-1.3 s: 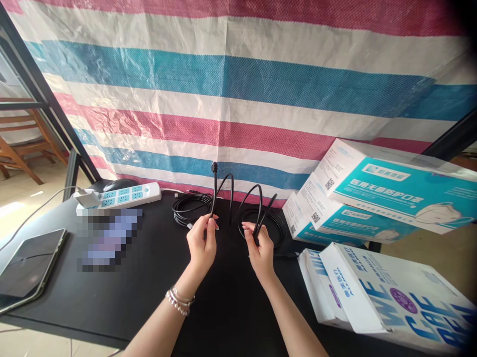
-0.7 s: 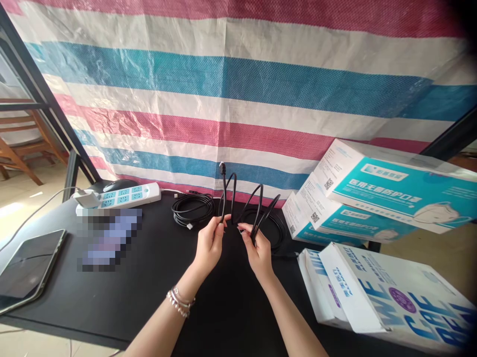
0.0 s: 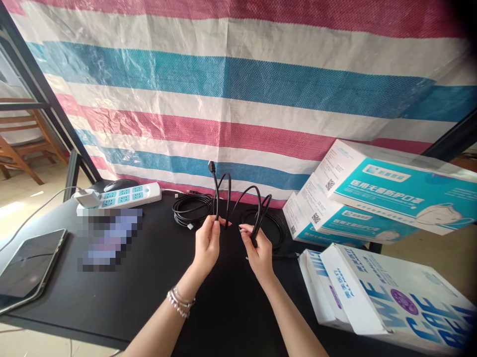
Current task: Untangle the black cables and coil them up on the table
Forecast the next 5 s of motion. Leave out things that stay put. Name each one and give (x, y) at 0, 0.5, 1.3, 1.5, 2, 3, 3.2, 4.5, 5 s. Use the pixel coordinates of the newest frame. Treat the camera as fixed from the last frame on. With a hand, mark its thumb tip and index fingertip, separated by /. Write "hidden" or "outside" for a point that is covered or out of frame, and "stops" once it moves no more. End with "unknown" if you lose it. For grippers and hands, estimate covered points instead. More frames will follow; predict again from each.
black cable with silver plugs: (238, 204) (230, 203) (236, 205) (240, 205) (250, 207) (246, 210) (247, 210) (242, 210) (242, 211)
left hand: (218, 222)/(224, 224) (213, 220)/(217, 222) (217, 226)/(223, 231) (220, 229)/(226, 235) (225, 230)/(232, 234) (215, 225)/(223, 227) (214, 225)/(222, 226) (204, 220)/(211, 220) (207, 221)/(214, 222)
right hand: (244, 233)/(240, 228) (249, 231)/(246, 237) (258, 232)/(261, 245) (259, 233)/(262, 245) (253, 234)/(255, 244) (267, 229)/(263, 237) (269, 229)/(265, 235) (273, 227)/(266, 231) (270, 228)/(259, 225)

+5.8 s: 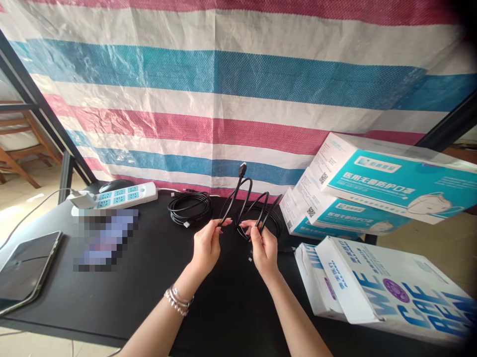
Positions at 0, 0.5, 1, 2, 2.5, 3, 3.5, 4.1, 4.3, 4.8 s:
left hand: (218, 226)/(228, 224) (224, 232)/(233, 229) (227, 233)/(234, 230) (211, 223)/(218, 222) (209, 223)/(216, 221) (208, 222)/(215, 220) (206, 221)/(213, 218) (202, 219)/(208, 216) (199, 218)/(206, 215) (196, 216)/(203, 214)
right hand: (254, 228)/(243, 225) (249, 231)/(240, 227) (243, 234)/(236, 231) (260, 224)/(253, 223) (262, 224)/(254, 224) (263, 223)/(255, 221) (266, 223)/(257, 221) (272, 221)/(263, 222) (275, 220)/(265, 222) (277, 220)/(267, 222)

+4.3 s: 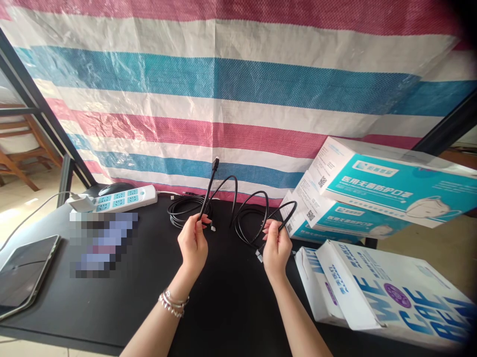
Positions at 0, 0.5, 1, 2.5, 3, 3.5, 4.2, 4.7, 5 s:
black cable with silver plugs: (239, 210) (238, 210) (236, 210) (243, 209) (246, 210) (245, 212) (248, 216) (247, 216) (243, 217)
left hand: (199, 221)/(205, 218) (196, 220)/(203, 218) (194, 219)/(201, 217) (209, 225)/(216, 227) (218, 230)/(227, 232) (220, 229)/(228, 227) (232, 239)/(237, 239) (236, 240)/(240, 240) (235, 240)/(233, 230)
right hand: (275, 224)/(265, 225) (277, 224)/(267, 225) (274, 224)/(264, 225) (260, 228)/(249, 225) (253, 230)/(243, 225) (244, 235)/(234, 224) (234, 239)/(227, 226) (239, 237)/(232, 227) (242, 236)/(234, 228)

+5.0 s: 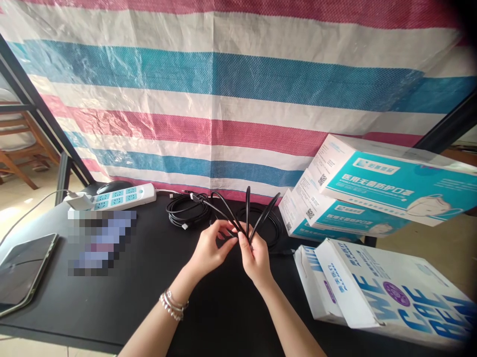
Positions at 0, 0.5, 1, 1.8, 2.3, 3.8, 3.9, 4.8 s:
black cable with silver plugs: (242, 215) (233, 218) (226, 221) (218, 218) (199, 209) (231, 216) (232, 215) (242, 226)
left hand: (234, 238)/(232, 229) (201, 211)/(212, 210) (214, 230)/(213, 209) (199, 212)/(196, 227) (175, 210)/(176, 222) (216, 220)/(214, 223) (216, 221)/(215, 220) (223, 225)/(223, 226)
right hand: (241, 235)/(233, 227) (224, 247)/(225, 249) (213, 255)/(214, 248) (216, 254)/(216, 247) (235, 237)/(237, 258) (251, 229)/(256, 247) (253, 229)/(257, 249) (269, 220)/(268, 226)

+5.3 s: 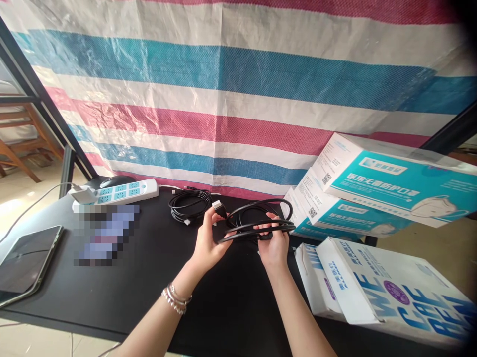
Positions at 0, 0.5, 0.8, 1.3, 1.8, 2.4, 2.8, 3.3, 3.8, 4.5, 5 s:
black cable with silver plugs: (253, 222) (255, 222) (254, 223) (253, 222) (252, 222) (252, 224) (256, 229) (249, 222) (229, 218) (223, 216) (231, 221)
left hand: (233, 234)/(225, 209) (233, 233)/(227, 216) (230, 233)/(226, 220) (230, 228)/(223, 221) (226, 226)/(220, 216) (227, 224)/(217, 228) (229, 229)/(228, 219) (229, 225)/(219, 215) (209, 214)/(198, 215) stops
right hand: (274, 215)/(269, 217) (278, 214)/(270, 220) (277, 215)/(272, 218) (280, 215)/(274, 220) (280, 217)/(273, 223) (282, 217)/(275, 223) (284, 216)/(275, 227) (277, 216)/(271, 229) (256, 224)/(259, 217) (247, 231)/(253, 210) (250, 225)/(250, 240)

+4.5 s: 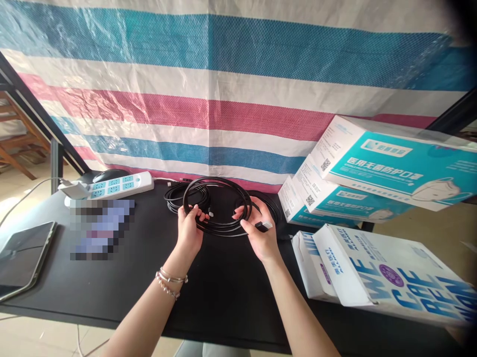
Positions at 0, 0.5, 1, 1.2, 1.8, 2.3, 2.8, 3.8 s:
black cable with silver plugs: (218, 206) (226, 211) (232, 211) (232, 210) (234, 216) (231, 217) (231, 217) (232, 226)
left hand: (202, 204)/(192, 208) (204, 202)/(195, 207) (211, 210)/(204, 206) (211, 206)/(199, 200) (214, 209)/(215, 215) (216, 206)/(205, 225) (216, 207)/(211, 207) (215, 207)/(219, 211)
right hand: (243, 221)/(249, 200) (245, 214)/(246, 230) (252, 209)/(251, 218) (253, 207)/(252, 215) (248, 212)/(252, 219) (248, 210)/(249, 212) (248, 212)/(250, 206) (248, 213)/(247, 208)

